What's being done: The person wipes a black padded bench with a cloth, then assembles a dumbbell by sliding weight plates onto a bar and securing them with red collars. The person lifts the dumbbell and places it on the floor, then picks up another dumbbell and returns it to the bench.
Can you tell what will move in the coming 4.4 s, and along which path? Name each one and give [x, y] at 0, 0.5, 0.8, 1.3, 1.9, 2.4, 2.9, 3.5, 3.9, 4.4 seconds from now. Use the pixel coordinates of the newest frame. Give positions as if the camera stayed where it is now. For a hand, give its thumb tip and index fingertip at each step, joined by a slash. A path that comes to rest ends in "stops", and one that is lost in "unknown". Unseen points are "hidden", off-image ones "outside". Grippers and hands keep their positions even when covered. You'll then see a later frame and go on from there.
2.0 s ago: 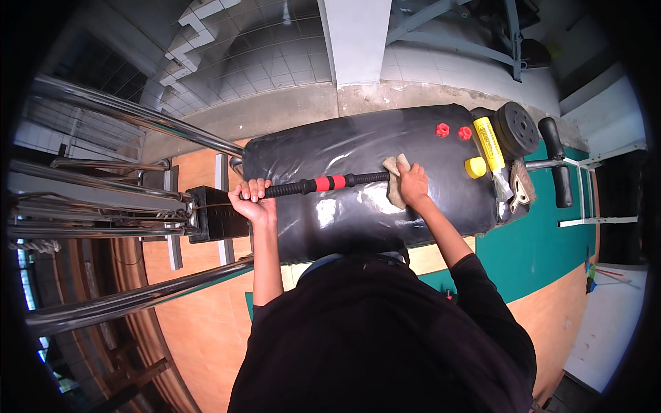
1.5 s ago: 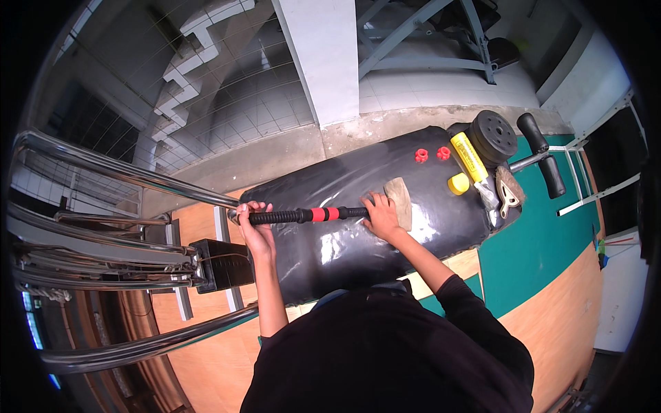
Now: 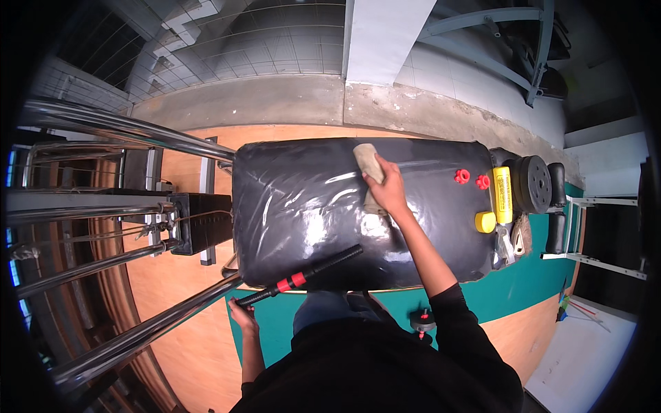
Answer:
beige cloth: [370, 173] [306, 164] [271, 221] [285, 234] stops
black and red dumbbell bar: [291, 282] [301, 292] [303, 287] [310, 271] [387, 246] [387, 247] [389, 253] [387, 235] [383, 233] [387, 229]
left hand: [229, 299]/[237, 298] [235, 307]/[244, 306] [237, 302]/[245, 303] [244, 283]/[253, 285] [320, 248]/[318, 246] [363, 262]/[361, 237] [389, 261]/[391, 246] [392, 241]/[392, 224] [394, 239]/[386, 225] [400, 236]/[390, 223]
right hand: [367, 176]/[375, 157] [308, 174]/[304, 157] [270, 234]/[258, 223] [296, 260]/[284, 243] [413, 247]/[415, 238] [413, 250]/[421, 233] [411, 257]/[417, 243] [515, 197]/[539, 185] [512, 201]/[532, 177] [540, 201]/[553, 187]

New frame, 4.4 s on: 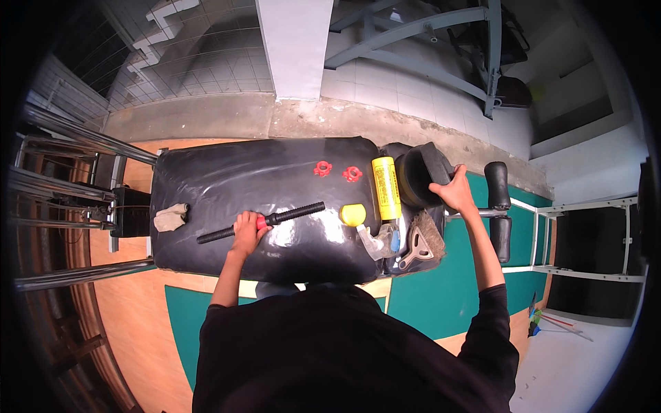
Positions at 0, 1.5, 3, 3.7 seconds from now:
black and red dumbbell bar: [256, 222] [232, 234] [229, 227] [234, 230]
black weight plate: [436, 173] [241, 218] [265, 217] [268, 218]
black weight plate: [416, 176] [416, 176] [426, 172] [370, 191]
left hand: [269, 229]/[260, 217] [247, 237]/[235, 211] [240, 232]/[234, 217] [245, 234]/[240, 218]
right hand: [432, 186]/[456, 170] [238, 223]/[260, 206] [413, 203]/[427, 167] [396, 181]/[389, 178]

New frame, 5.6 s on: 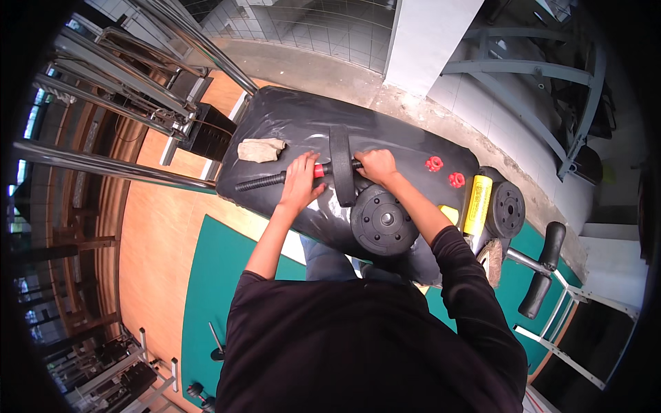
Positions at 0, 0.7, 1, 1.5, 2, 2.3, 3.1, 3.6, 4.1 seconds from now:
black and red dumbbell bar: [310, 172] [317, 156] [317, 159] [327, 168] [331, 169] [328, 169] [328, 172] [329, 171] [336, 187]
black weight plate: [342, 166] [359, 150] [358, 151] [362, 155] [364, 157] [363, 158] [363, 159] [364, 160] [375, 193]
black weight plate: [385, 219] [387, 214] [366, 243] [247, 233] [246, 199] [247, 196] [255, 195] [252, 191] [298, 172]
left hand: [320, 180]/[318, 163] [403, 252]/[400, 210] [384, 273]/[358, 232] [220, 228]/[241, 221] [230, 182]/[249, 186] [234, 176]/[251, 183] [245, 169]/[260, 179] [258, 194]/[241, 190] [300, 178]/[282, 167]
right hand: [358, 170]/[359, 159] [370, 154]/[374, 150] [369, 155]/[376, 152] [374, 153]/[382, 150] [378, 153]/[385, 151] [377, 154]/[384, 153] [373, 158]/[381, 156] [376, 160]/[384, 157] [393, 200]/[398, 197]

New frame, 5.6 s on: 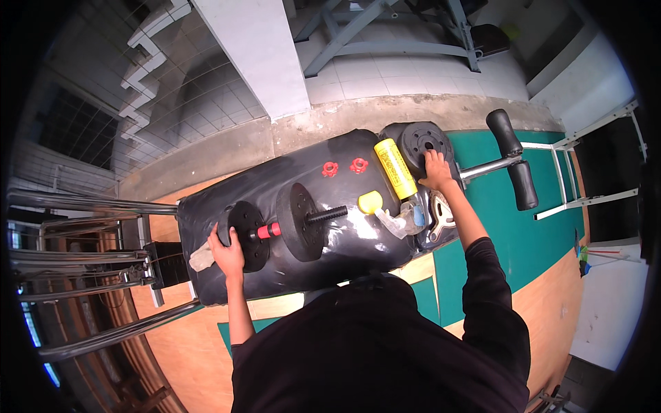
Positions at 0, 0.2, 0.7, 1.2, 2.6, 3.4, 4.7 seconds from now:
black weight plate: [301, 221] [301, 221] [303, 220] [296, 223] [291, 222] [288, 224] [284, 227]
black weight plate: [426, 147] [424, 145] [425, 142] [411, 152] [339, 207] [310, 218] [311, 215]
black weight plate: hidden hidden [414, 152] [414, 152] [414, 152] [414, 152] [437, 132]
left hand: [231, 229]/[216, 224] [225, 230]/[211, 225] [227, 230]/[213, 224] [224, 228]/[211, 222] [234, 226]/[221, 220] [225, 226]/[216, 222] [218, 235]/[211, 230]
right hand: [420, 183]/[425, 150] [417, 184]/[421, 146] [424, 166]/[431, 138] [426, 147]/[418, 143] [338, 208]/[357, 199] [371, 189]/[378, 182] [442, 122]/[441, 125]

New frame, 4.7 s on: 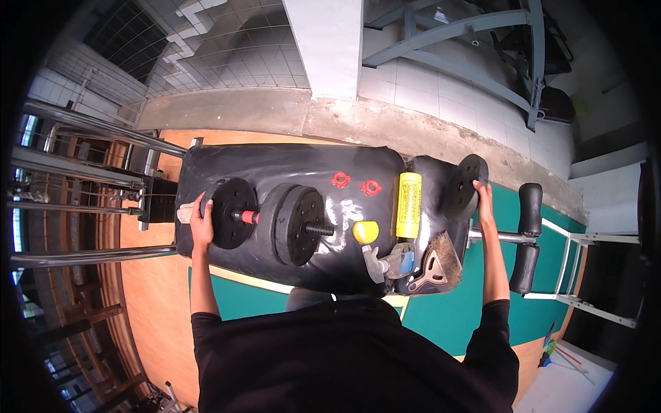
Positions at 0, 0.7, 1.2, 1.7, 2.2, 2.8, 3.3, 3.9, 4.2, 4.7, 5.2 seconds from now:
black and red dumbbell bar: [253, 218] [255, 218] [255, 218] [255, 218] [257, 218] [262, 219] [261, 217] [262, 216] [268, 216] [259, 218] [263, 214]
black weight plate: [271, 223] [276, 226] [276, 226] [276, 226] [276, 220] [284, 225] [286, 223] [292, 224] [297, 221] [284, 225] [286, 223]
black weight plate: [299, 225] [282, 230] [282, 230] [282, 230] [282, 220] [294, 227] [292, 226] [317, 225] [326, 223] [292, 232] [298, 230]
black weight plate: [466, 187] [261, 180] [194, 178] [178, 201] [196, 207] [203, 202] [220, 209] [216, 202] [224, 202] [218, 202] [224, 203]
left hand: [209, 201]/[205, 192] [204, 197]/[224, 184] [193, 218]/[185, 199] [185, 222]/[183, 210] [197, 222]/[194, 209] [204, 212]/[202, 197] [216, 208]/[221, 205] [232, 225]/[220, 204] [243, 228]/[226, 202] [237, 219]/[209, 197] [240, 217]/[210, 179]
right hand: [476, 180]/[474, 181] [276, 156]/[269, 154] [187, 160]/[195, 165] [172, 203]/[187, 202] [230, 206]/[231, 194] [234, 205]/[236, 194] [229, 189]/[240, 177] [307, 229]/[328, 226] [310, 223]/[332, 222] [331, 206]/[343, 203] [348, 180]/[349, 169]

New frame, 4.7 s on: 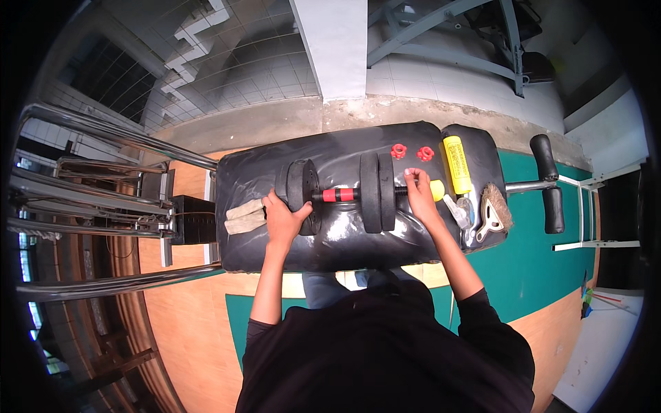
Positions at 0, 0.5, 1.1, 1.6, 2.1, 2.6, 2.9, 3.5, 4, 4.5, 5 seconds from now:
red dumbbell collar: [399, 151] [400, 152] [417, 188] [413, 191] [413, 188] [410, 188] [407, 187] [401, 187] stops
left hand: [308, 206]/[270, 190] [308, 205]/[269, 171] [303, 209]/[266, 174] [301, 213]/[263, 176] [301, 210]/[264, 175] [301, 209]/[264, 174] [301, 209]/[264, 175] [302, 208]/[264, 175] [309, 210]/[269, 175] stops
right hand: [404, 171]/[409, 170] [399, 157]/[397, 147] [419, 196]/[412, 181] [411, 184]/[409, 184] [414, 190]/[408, 170] [409, 184]/[406, 156] [406, 188]/[403, 154] [404, 183]/[405, 151] [401, 189]/[401, 169] [406, 194]/[403, 177] [397, 180]/[400, 187]

